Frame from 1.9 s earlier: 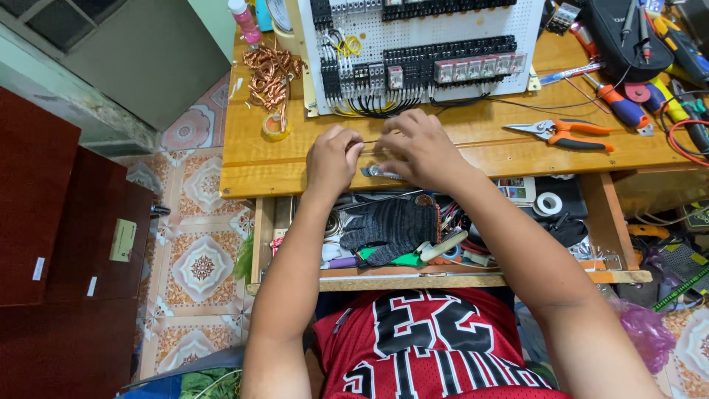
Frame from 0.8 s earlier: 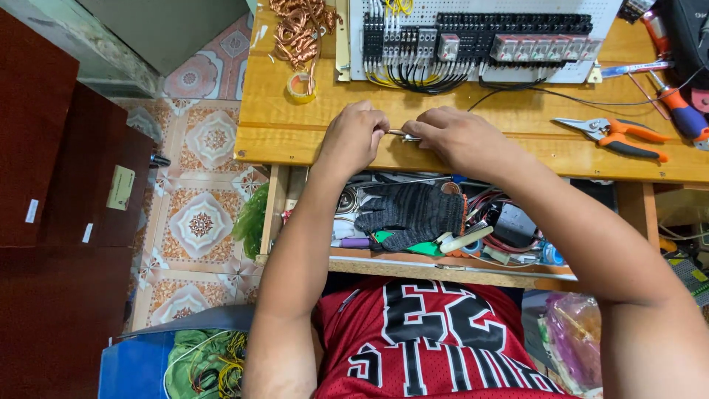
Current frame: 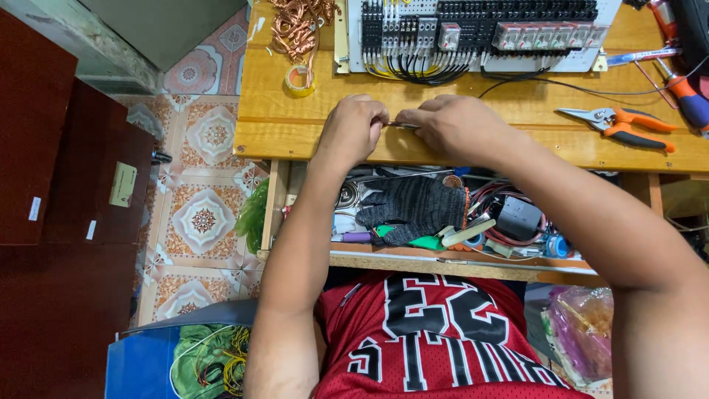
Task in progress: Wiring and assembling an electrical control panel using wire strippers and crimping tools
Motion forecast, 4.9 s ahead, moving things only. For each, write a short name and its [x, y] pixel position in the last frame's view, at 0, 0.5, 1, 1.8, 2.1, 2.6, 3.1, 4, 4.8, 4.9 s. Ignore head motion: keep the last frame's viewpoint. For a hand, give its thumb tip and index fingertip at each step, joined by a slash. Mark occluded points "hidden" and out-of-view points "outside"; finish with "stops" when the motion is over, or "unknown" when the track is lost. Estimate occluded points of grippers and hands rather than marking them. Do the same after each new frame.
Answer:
long black wire: [526, 79] [521, 79] [521, 79] [523, 80] [522, 80] [523, 80] [525, 79] [530, 80] [538, 87] [536, 86]
right hand: [416, 132]/[404, 120] [418, 128]/[403, 121] [416, 125]/[402, 119] [415, 129]/[407, 129] [416, 129]/[406, 129] [418, 131]/[409, 128] [425, 131]/[413, 128] [433, 130]/[415, 117] [437, 133]/[418, 117] [437, 134]/[417, 117]

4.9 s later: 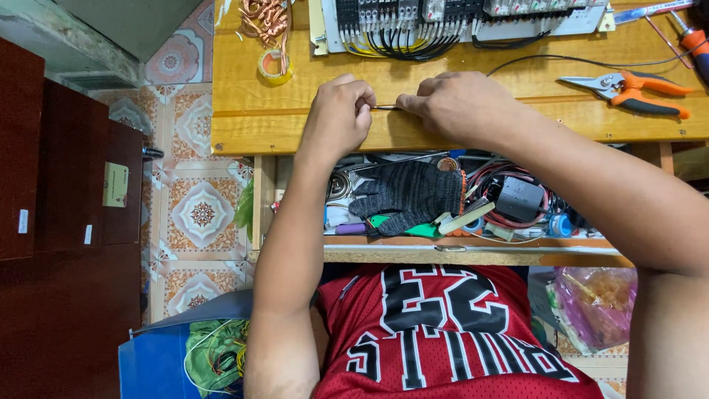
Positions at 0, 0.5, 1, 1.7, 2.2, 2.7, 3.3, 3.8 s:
left hand: [360, 109]/[369, 107] [361, 106]/[371, 106] [387, 101]/[372, 107] stops

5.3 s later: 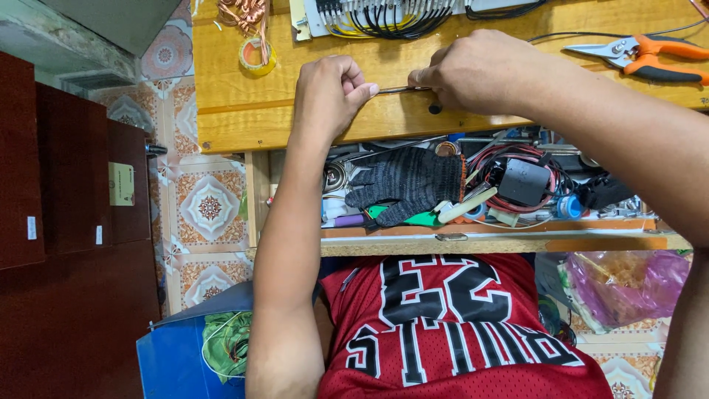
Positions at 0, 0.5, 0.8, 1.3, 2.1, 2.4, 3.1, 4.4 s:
grey utility knife: hidden hidden hidden [449, 120] [470, 202] stops
long black wire: [548, 34] [553, 37] [554, 39] [531, 31] [629, 53] [651, 60] [553, 92] [640, 58]
left hand: [376, 88]/[360, 93] [375, 85]/[358, 88] [403, 101]/[401, 85] [394, 85]/[387, 88] [543, 94]/[525, 98] [520, 71]/[486, 82] [553, 102]/[531, 119] [540, 129]/[538, 138]
right hand: [437, 93]/[414, 79] [440, 93]/[415, 78] [440, 93]/[412, 84] [443, 143]/[409, 128] [500, 115]/[495, 103] [523, 98]/[530, 92] [539, 90]/[534, 86] [557, 85]/[544, 86]

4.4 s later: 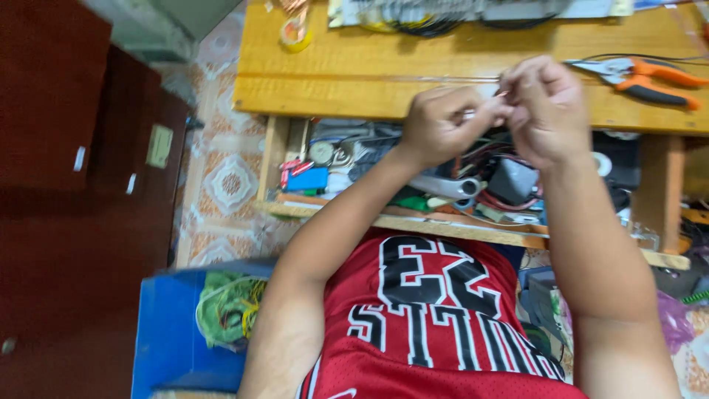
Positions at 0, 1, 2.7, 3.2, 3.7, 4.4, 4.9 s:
long black wire: [587, 57] [610, 45] [396, 33] [417, 52] [430, 49] [390, 66] [460, 41]
left hand: [499, 107]/[499, 117] [511, 152]/[493, 169] [299, 64]/[283, 83] [328, 60]/[312, 82] [350, 40]/[336, 66] [358, 64]/[354, 51] [366, 61]/[367, 66]
right hand: [524, 78]/[518, 81] [522, 64]/[511, 84] unknown

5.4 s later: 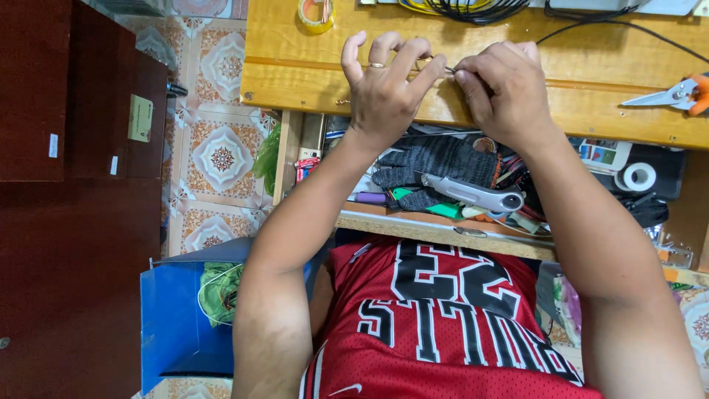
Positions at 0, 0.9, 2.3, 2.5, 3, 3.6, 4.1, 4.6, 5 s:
long black wire: [559, 31] [571, 33] [587, 35] [586, 36] [589, 37] [600, 35] [595, 35] [595, 36] [577, 35]
left hand: [430, 54]/[439, 59] [427, 57]/[425, 65] [429, 57]/[422, 66] [429, 58]/[421, 66] [429, 57]/[425, 65] [429, 56]/[425, 63] [428, 56]/[423, 64] [429, 55]/[422, 64] [406, 51]/[405, 62]
right hand: [459, 70]/[458, 73] [466, 62]/[465, 71] [465, 67]/[464, 76] [464, 67]/[464, 75] [466, 68]/[463, 74] [466, 70]/[466, 74] [466, 68]/[464, 72] [465, 69]/[464, 73] [440, 114]/[454, 112]

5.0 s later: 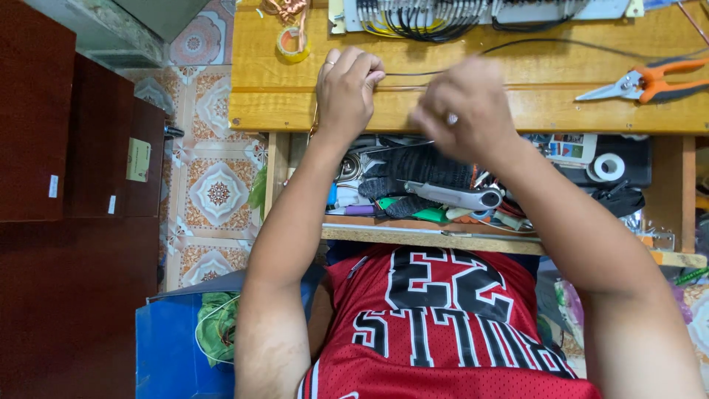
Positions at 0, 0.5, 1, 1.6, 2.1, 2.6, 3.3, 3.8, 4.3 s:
grey utility knife: [452, 196] [421, 192] [412, 94] [380, 116] [381, 92] [424, 91] [421, 87] stops
long black wire: [521, 41] [486, 46] [490, 51] [470, 57] [480, 55] [487, 54] stops
left hand: [376, 69]/[376, 78] [368, 82]/[365, 81] [351, 84]/[368, 90] [348, 80]/[359, 86] [341, 85]/[351, 88] [342, 83]/[353, 88] [342, 86]/[352, 86] [355, 82]/[348, 80] [354, 79]/[349, 79]
right hand: [410, 119]/[423, 116] [443, 202]/[418, 182] [412, 110]/[408, 84] [385, 121]/[379, 102] [385, 101]/[373, 86] [387, 89]/[369, 83] [383, 87]/[365, 82] [383, 88]/[365, 84] [385, 86]/[369, 79]

